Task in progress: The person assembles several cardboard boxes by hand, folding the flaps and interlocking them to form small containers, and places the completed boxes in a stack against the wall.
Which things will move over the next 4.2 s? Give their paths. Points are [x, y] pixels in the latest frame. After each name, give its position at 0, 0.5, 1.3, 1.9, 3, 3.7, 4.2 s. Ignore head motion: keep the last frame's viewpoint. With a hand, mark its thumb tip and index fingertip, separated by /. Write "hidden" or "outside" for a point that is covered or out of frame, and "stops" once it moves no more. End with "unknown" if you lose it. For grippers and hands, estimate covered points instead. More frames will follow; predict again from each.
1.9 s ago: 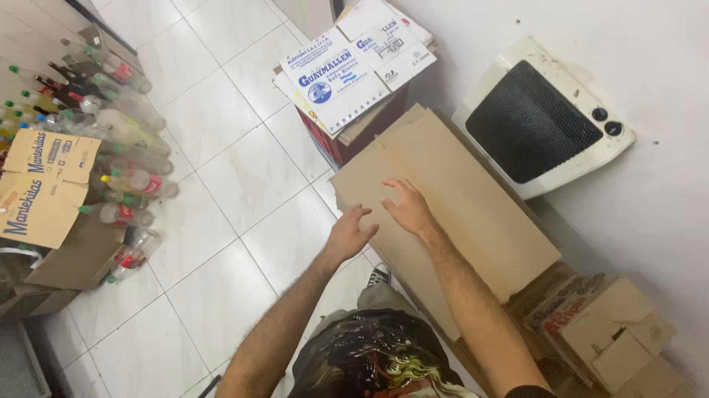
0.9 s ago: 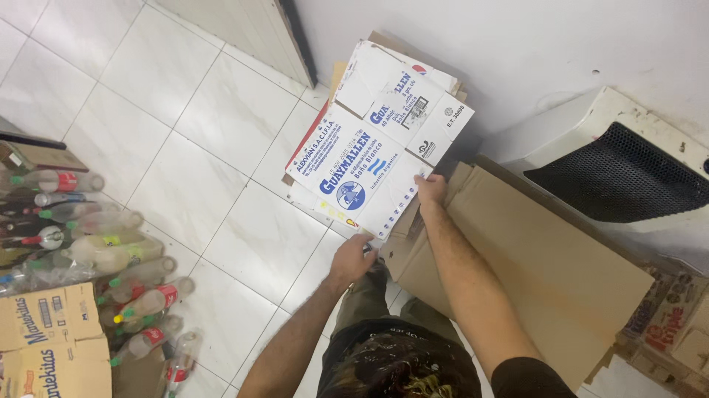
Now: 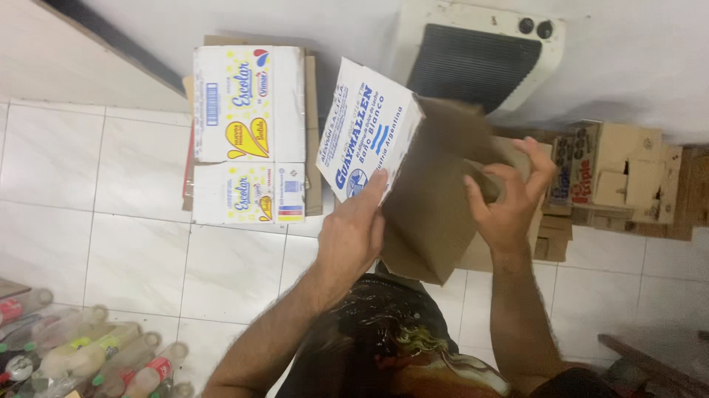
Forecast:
white and blue Guaymallen cardboard box: [421, 177] [516, 205] [500, 186] [479, 197] [540, 154] [497, 194] [500, 215]
left hand: [373, 209]/[380, 176] [434, 222]/[439, 198] [472, 201]/[454, 173] [450, 189]/[424, 158] [455, 202]/[441, 181] [449, 207]/[421, 190] [457, 263]/[456, 196]
right hand: [468, 172]/[489, 173] [558, 167]/[543, 150] [514, 137]/[511, 130] [516, 135]/[499, 141] [586, 197]/[570, 166] [530, 227]/[522, 215] [519, 218]/[532, 187]

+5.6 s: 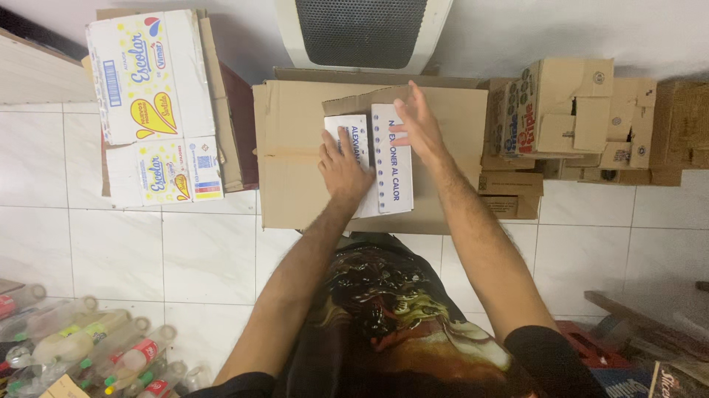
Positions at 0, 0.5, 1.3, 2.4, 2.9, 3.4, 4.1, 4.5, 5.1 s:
white and blue Guaymallen cardboard box: [374, 155] [370, 164] [381, 182] [652, 156] outside [660, 96] [652, 108] stops
left hand: [371, 166]/[340, 128] [344, 154]/[328, 141] [364, 202]/[341, 183] [695, 204]/[638, 159] outside [677, 134]/[649, 112] outside/[690, 125] [599, 174]/[572, 162] [332, 236]/[323, 224]
right hand: [396, 99]/[412, 82] [394, 124]/[404, 119] [396, 208]/[417, 191] [679, 217]/[701, 198] outside [690, 132]/[704, 119] [703, 134]/outside [609, 162]/[615, 131] [337, 225]/[326, 193]

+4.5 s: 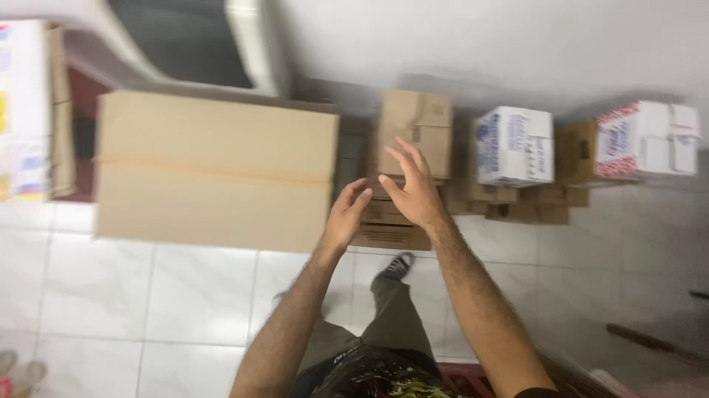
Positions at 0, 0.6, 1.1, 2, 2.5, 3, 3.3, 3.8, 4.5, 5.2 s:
white and yellow Escolar cardboard box: [22, 111] [22, 111] [22, 111] [42, 118] outside outside outside [173, 165] [192, 166] [212, 165]
left hand: [370, 187]/[365, 178] [98, 242]/[109, 232] [63, 231]/[65, 232] [20, 208]/[34, 210] outside outside outside [114, 172]/[114, 136] [161, 196]/[132, 146] [161, 198]/[158, 155]
right hand: [381, 176]/[385, 147] [89, 227]/[91, 194] [6, 189]/[25, 172] [83, 125]/[98, 126] outside outside outside [94, 189]/[112, 182] [220, 100]/[205, 83] [220, 86]/[224, 80]

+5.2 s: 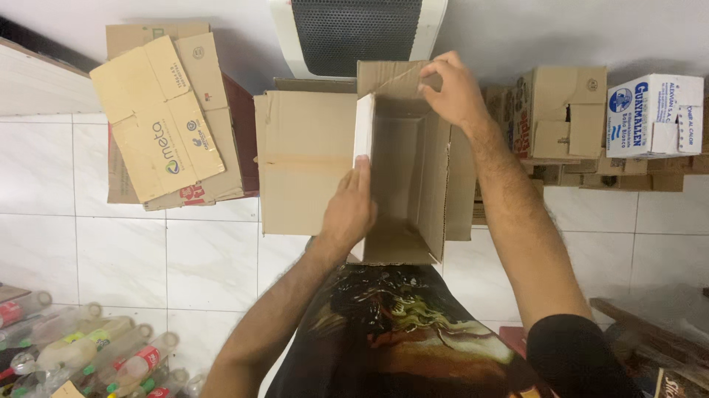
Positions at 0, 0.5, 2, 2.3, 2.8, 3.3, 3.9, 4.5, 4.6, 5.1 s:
white and yellow Escolar cardboard box: [401, 164] [403, 156] [397, 180] [396, 177] [396, 145] [383, 165] [382, 162] [374, 167] stops
left hand: [367, 200]/[363, 159] [407, 243]/[383, 236] [397, 197]/[364, 162] [395, 207]/[360, 164] [351, 193]/[353, 166] [388, 263]/[386, 215] [384, 180]/[361, 145] [370, 164]/[349, 147] [360, 165]/[344, 152] [332, 166]/[326, 158]
right hand: [420, 85]/[421, 78] [434, 77]/[434, 74] [416, 141]/[446, 136] [425, 138]/[432, 140] [448, 206]/[457, 160] [408, 195]/[425, 165] [400, 176]/[405, 169] [396, 120]/[394, 106] [402, 120]/[400, 115] [412, 131]/[405, 120]

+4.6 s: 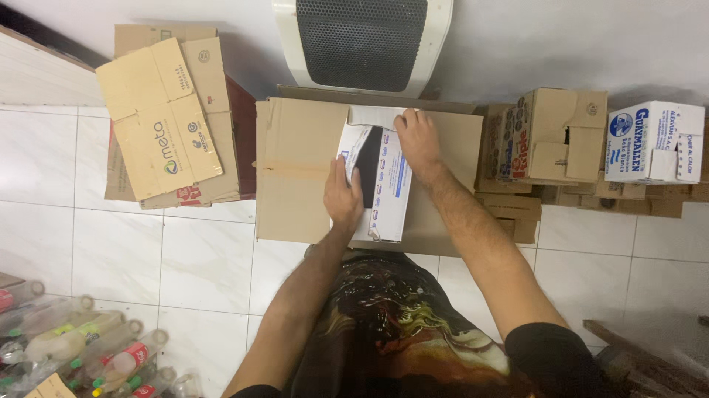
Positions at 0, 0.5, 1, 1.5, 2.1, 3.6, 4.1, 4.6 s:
white and yellow Escolar cardboard box: [372, 172] [375, 175] [383, 177] [387, 185] [508, 239] [516, 210] stops
left hand: [356, 170]/[341, 155] [328, 169]/[323, 160] [380, 202]/[357, 168] [384, 236]/[355, 204] [473, 279]/[457, 230] [489, 202]/[478, 185] [512, 216]/[504, 207] [416, 223]/[409, 210]
right hand: [401, 127]/[399, 121] [411, 138]/[404, 127] [407, 153]/[401, 129] [393, 233]/[413, 222] [477, 289]/[498, 277] [495, 227]/[496, 232] [512, 223]/[522, 210] [422, 220]/[427, 195]

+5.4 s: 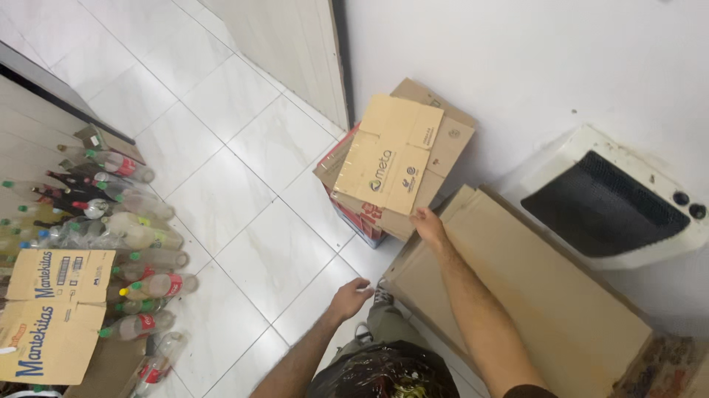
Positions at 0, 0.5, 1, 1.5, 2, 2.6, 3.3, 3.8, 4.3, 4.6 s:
tan Meta cardboard box: [389, 154] [390, 150] [383, 152] [381, 144] [382, 145] [396, 161] [500, 257] [550, 289] [550, 306] [560, 313]
left hand: [374, 290]/[369, 282] [353, 272]/[347, 270] [346, 261]/[342, 262] [335, 259]/[332, 256] [299, 281]/[295, 281] [341, 229]/[341, 224] [511, 255]/[490, 233] [520, 268]/[516, 271] [508, 269]/[501, 269] [489, 278]/[487, 268]
right hand: [410, 216]/[419, 208] [403, 187]/[415, 191] [395, 190]/[403, 197] [382, 192]/[397, 187] [378, 187]/[414, 176] [402, 205]/[410, 202] [484, 335]/[488, 326] [560, 372]/[564, 362] [574, 338]/[567, 318] [615, 331]/[605, 313]

